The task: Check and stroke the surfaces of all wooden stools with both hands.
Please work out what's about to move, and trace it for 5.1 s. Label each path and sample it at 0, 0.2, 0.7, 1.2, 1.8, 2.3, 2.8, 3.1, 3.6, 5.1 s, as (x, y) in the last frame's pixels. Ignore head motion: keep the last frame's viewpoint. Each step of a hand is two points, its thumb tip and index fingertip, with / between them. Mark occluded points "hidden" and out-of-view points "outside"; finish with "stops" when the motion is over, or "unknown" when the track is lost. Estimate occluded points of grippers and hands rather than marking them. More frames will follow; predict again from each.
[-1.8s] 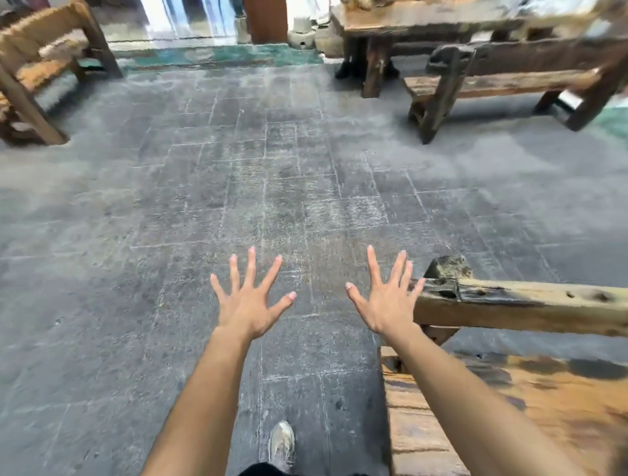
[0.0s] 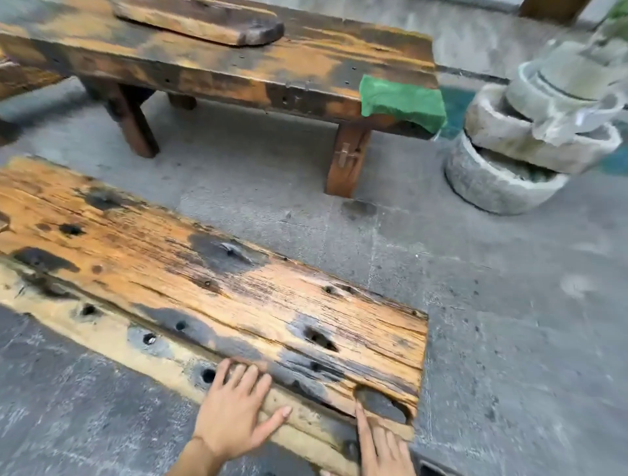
long wooden bench with backrest: (186, 290) (186, 290) (186, 290) (272, 365) (275, 361) (288, 302) (298, 252) (291, 258) (297, 252) (103, 212)

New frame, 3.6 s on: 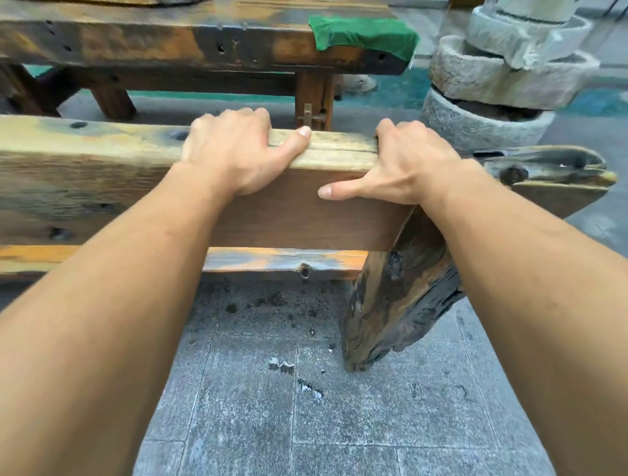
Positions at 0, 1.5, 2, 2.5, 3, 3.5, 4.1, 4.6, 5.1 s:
long wooden bench with backrest: (260, 201) (16, 236) stops

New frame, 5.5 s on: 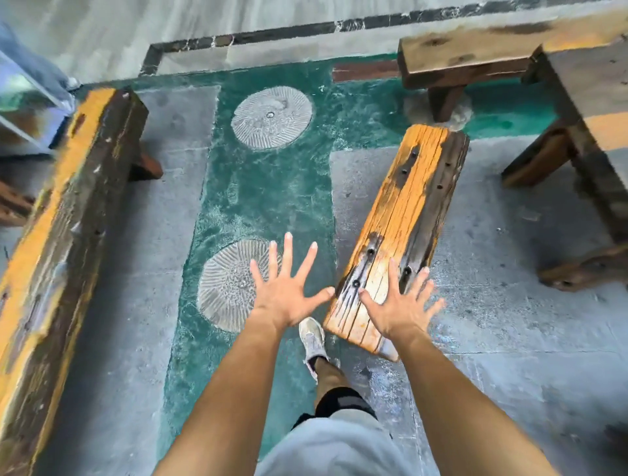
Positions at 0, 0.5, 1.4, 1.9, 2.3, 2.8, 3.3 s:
short orange and black wooden stool: (402, 236) (402, 236) (402, 236) (402, 236) (393, 236) (410, 235) (431, 247)
left hand: (331, 285)/(312, 242) (354, 157)/(366, 123) (325, 257)/(365, 270) (328, 264)/(361, 275) (326, 267)/(360, 278) (355, 286)/(396, 293) (388, 303)/(433, 304)
right hand: (360, 284)/(395, 257) (366, 208)/(403, 211) (323, 267)/(359, 292) (324, 268)/(354, 290) (324, 277)/(354, 291) (354, 296)/(395, 307) (389, 314)/(435, 321)

